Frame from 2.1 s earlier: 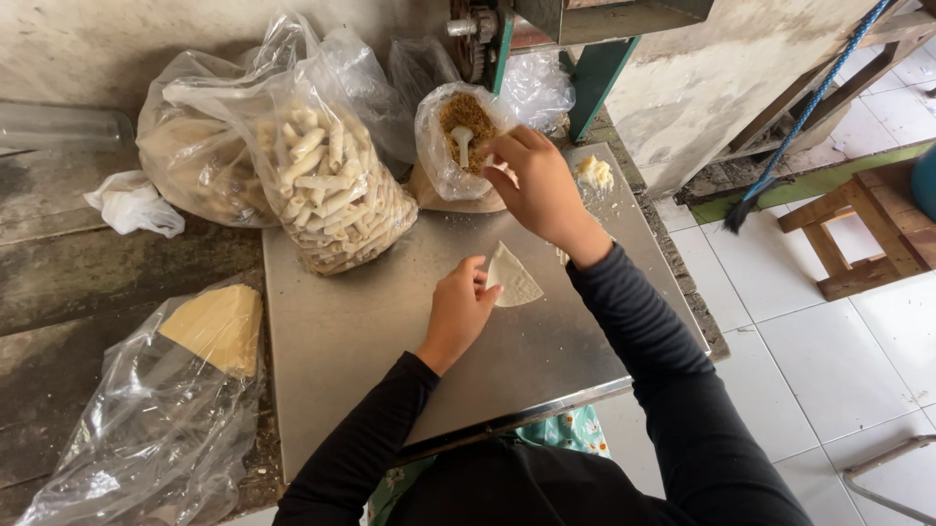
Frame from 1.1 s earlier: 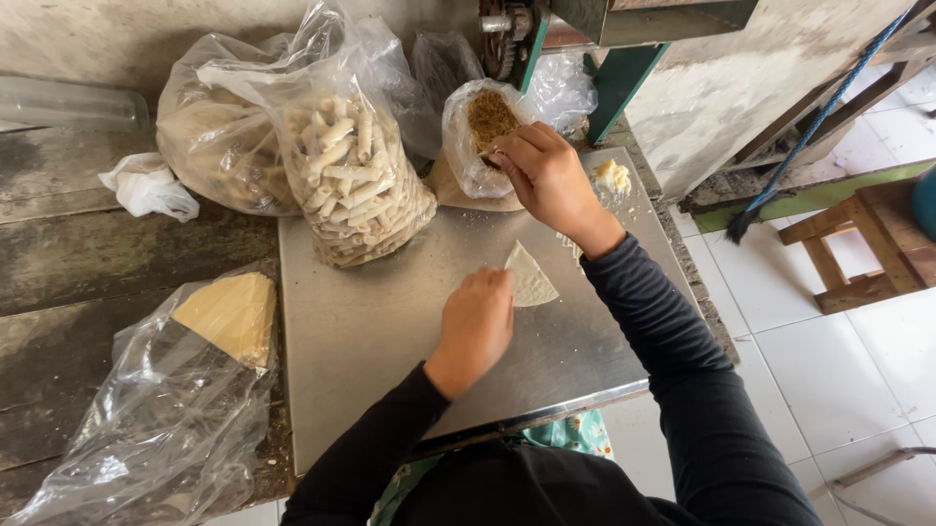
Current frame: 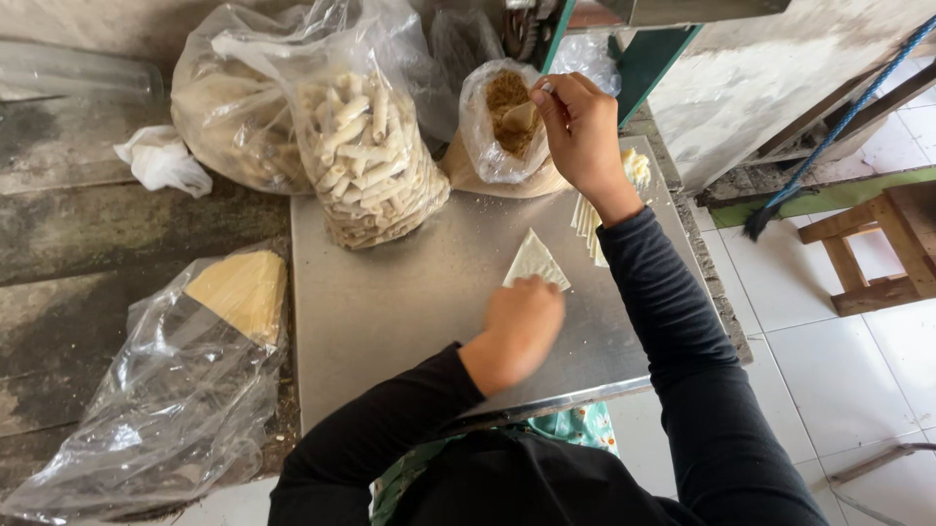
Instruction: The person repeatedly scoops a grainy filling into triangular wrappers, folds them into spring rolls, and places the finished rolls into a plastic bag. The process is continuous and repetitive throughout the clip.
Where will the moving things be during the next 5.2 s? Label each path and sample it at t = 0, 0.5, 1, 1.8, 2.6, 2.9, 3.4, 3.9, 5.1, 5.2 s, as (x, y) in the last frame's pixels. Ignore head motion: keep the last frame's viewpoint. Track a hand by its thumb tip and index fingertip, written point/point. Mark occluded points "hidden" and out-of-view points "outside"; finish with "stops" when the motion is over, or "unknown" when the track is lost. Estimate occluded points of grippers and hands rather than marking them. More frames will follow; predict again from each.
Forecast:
small cream plastic spoon: (526, 108) (538, 107) (559, 106) (549, 282) (513, 169) (497, 120) stops
left hand: (541, 314)/(543, 300) (521, 288)/(500, 282) (514, 279)/(508, 270) (511, 282)/(507, 263) (519, 283)/(519, 269) (527, 284)/(528, 277) (529, 296)/(528, 281) (519, 288)/(524, 283) (528, 272)/(520, 270) (525, 267)/(516, 265)
right hand: (539, 91)/(542, 89) (555, 77)/(550, 85) (608, 80)/(592, 86) (571, 287)/(566, 279) (569, 147)/(570, 124) (559, 213)/(564, 193) (561, 277)/(568, 275) (538, 293)/(535, 278) (536, 274)/(539, 264) (536, 268)/(540, 260)

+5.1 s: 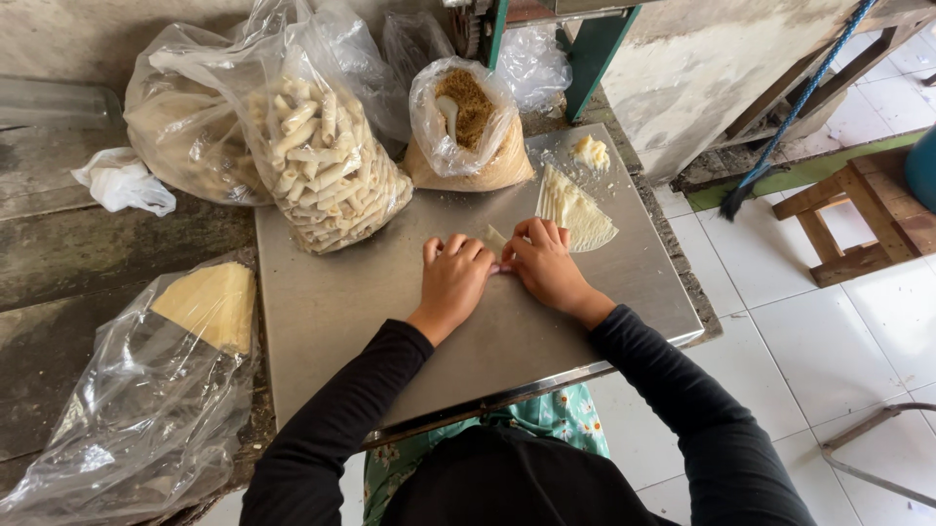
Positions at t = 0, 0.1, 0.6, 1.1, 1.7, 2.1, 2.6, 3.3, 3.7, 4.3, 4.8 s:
triangular spring roll wrapper: (496, 251) (496, 250) (495, 253) (489, 255) (484, 190) hidden hidden hidden hidden hidden hidden
triangular spring roll wrapper: (586, 221) (586, 221) (586, 221) (586, 221) (586, 221) (586, 221) (586, 221) (581, 211) (614, 163) (505, 272) (525, 244)
left hand: (497, 265)/(489, 263) (494, 260)/(485, 259) (497, 263)/(486, 264) (475, 244)/(472, 231) (480, 193)/(465, 190) outside (590, 293)/(583, 283) (566, 240)/(565, 231) (554, 250)/(564, 233) (504, 256)/(501, 251) (520, 242)/(521, 221)
right hand: (506, 266)/(508, 256) (505, 260)/(509, 253) (505, 264)/(507, 257) (492, 242)/(504, 231) (531, 184)/(537, 183) (543, 164)/(548, 162) (497, 286)/(502, 210) (580, 240)/(584, 231) (620, 151)/(618, 147) (482, 134)/(480, 116) (457, 141)/(449, 132)

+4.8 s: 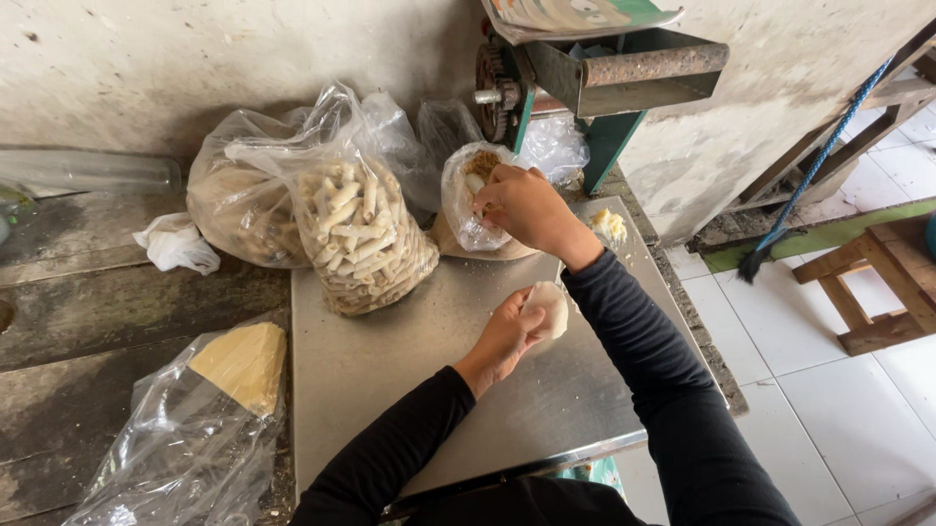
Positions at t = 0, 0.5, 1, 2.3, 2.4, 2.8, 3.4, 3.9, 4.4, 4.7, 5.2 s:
small cream plastic spoon: (477, 187) (485, 183) (495, 179) (551, 201) (560, 238) (546, 335) (555, 346) (546, 347) (577, 260) (484, 201) (484, 201)
triangular spring roll wrapper: (547, 311) (529, 324) (513, 342) (525, 339) (525, 339) (525, 339) (524, 339) (526, 339) (529, 339) (529, 337) (526, 329)
left hand: (542, 310)/(543, 288) (515, 330)/(514, 291) (493, 343)/(490, 313) (502, 348)/(493, 317) (501, 348)/(494, 317) (495, 349)/(495, 320) (504, 358)/(496, 342) (505, 357)/(495, 342) (513, 350)/(509, 343) (515, 346)/(513, 344) (521, 361)/(520, 350)
right hand: (486, 219)/(478, 211) (481, 171)/(479, 166) (499, 167)/(499, 163) (595, 187)/(577, 193) (609, 222)/(590, 228) (584, 330)/(571, 331) (590, 360)/(579, 356) (583, 362)/(566, 357) (616, 280)/(606, 281) (540, 230)/(547, 205) (555, 342)/(562, 337)

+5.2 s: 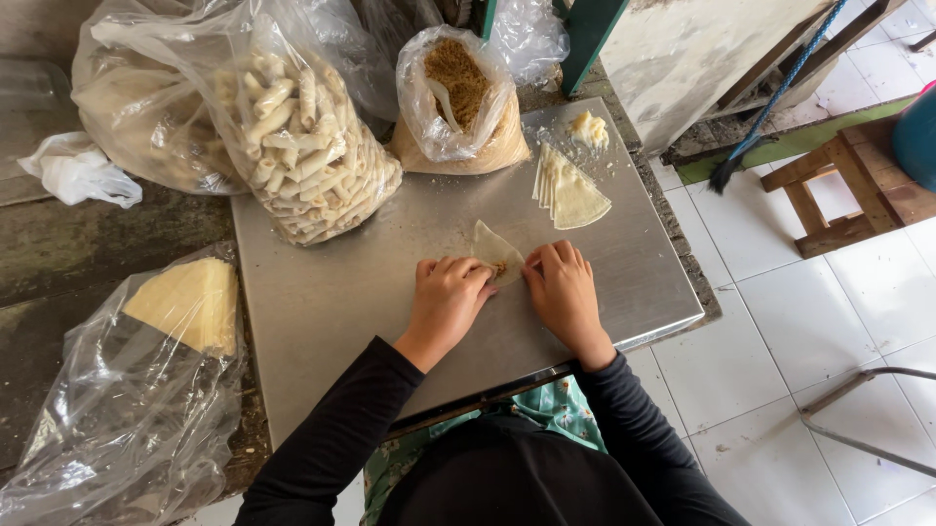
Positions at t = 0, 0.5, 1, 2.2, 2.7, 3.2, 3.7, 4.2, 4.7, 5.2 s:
triangular spring roll wrapper: (496, 254) (492, 253) (491, 252) (486, 253) (483, 253) (481, 256) (476, 243) (475, 213) hidden hidden
left hand: (491, 288)/(490, 277) (490, 286)/(492, 276) (484, 281)/(485, 281) (486, 270)/(481, 270) (482, 266)/(476, 264) (467, 254)/(462, 246) (472, 239)/(468, 234) (463, 215)/(464, 203) outside (555, 236)/(554, 223)
right hand: (527, 267)/(534, 261) (507, 278)/(511, 258) (506, 290)/(498, 272) (504, 269)/(502, 260) (495, 263)/(496, 252) (489, 247)/(494, 235) (488, 190)/(496, 184) (565, 171)/(568, 166) (579, 202)/(582, 193) (569, 224)/(567, 220)

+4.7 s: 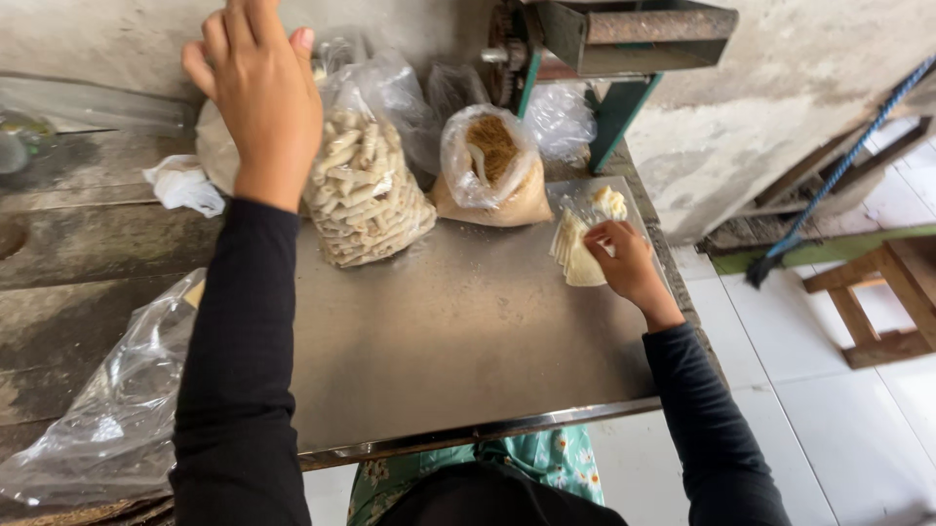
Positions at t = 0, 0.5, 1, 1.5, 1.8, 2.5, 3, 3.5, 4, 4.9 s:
small cream plastic spoon: (478, 162) (478, 162) (478, 162) (478, 162) (478, 162) (467, 134) (486, 132) (505, 133) (548, 225) (540, 294)
triangular spring roll wrapper: (584, 257) (574, 233) (582, 249) (529, 236) (523, 270) (505, 268) (503, 269) (501, 266) (503, 269) (509, 277)
left hand: (312, 38)/(281, 11) (559, 275)/(559, 263) (555, 267)/(568, 251) (521, 257)/(527, 268) (508, 278)/(506, 283) (491, 281)/(488, 275) (487, 279)/(484, 273) (486, 277)/(482, 271) (486, 284)/(484, 274) (489, 288)/(487, 275)
right hand: (583, 246)/(587, 239) (573, 265)/(572, 261) (597, 245)/(597, 243) (544, 233)/(541, 228) (499, 174)/(500, 160) (469, 135)/(465, 125) (491, 125)/(485, 119) (527, 101)/(516, 109) (584, 203)/(567, 206) (564, 311)/(557, 303)

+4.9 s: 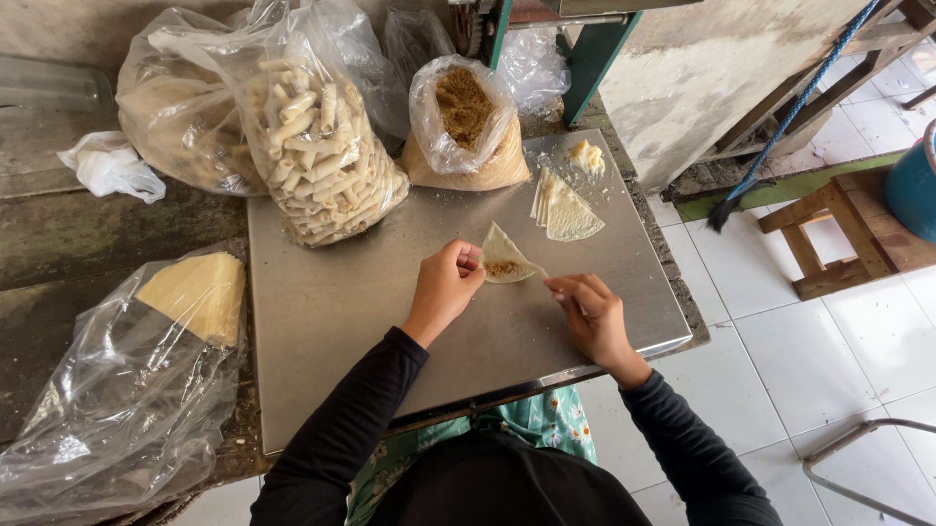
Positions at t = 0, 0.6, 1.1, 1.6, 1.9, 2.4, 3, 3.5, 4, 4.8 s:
small cream plastic spoon: (529, 269) (451, 110) stops
triangular spring roll wrapper: (505, 259) (502, 256) (506, 255) (501, 243) (501, 244) (499, 250) (496, 253) (498, 253) (499, 256) (485, 216)
left hand: (481, 270)/(478, 255) (491, 266)/(485, 254) (496, 262)/(492, 263) (495, 274)/(496, 264) (490, 271)/(494, 267) (495, 262)/(489, 255) (493, 261)/(484, 262) (491, 258)/(486, 258) (496, 262)/(490, 264) (477, 215)/(475, 203)
right hand: (562, 290)/(555, 282) (505, 150)/(512, 125) (526, 266)/(536, 261) (516, 267)/(513, 252) (512, 274)/(504, 258) (507, 261)/(514, 253) (503, 260)/(512, 255) (506, 256)/(511, 252) (508, 260)/(511, 256) (493, 210)/(504, 205)

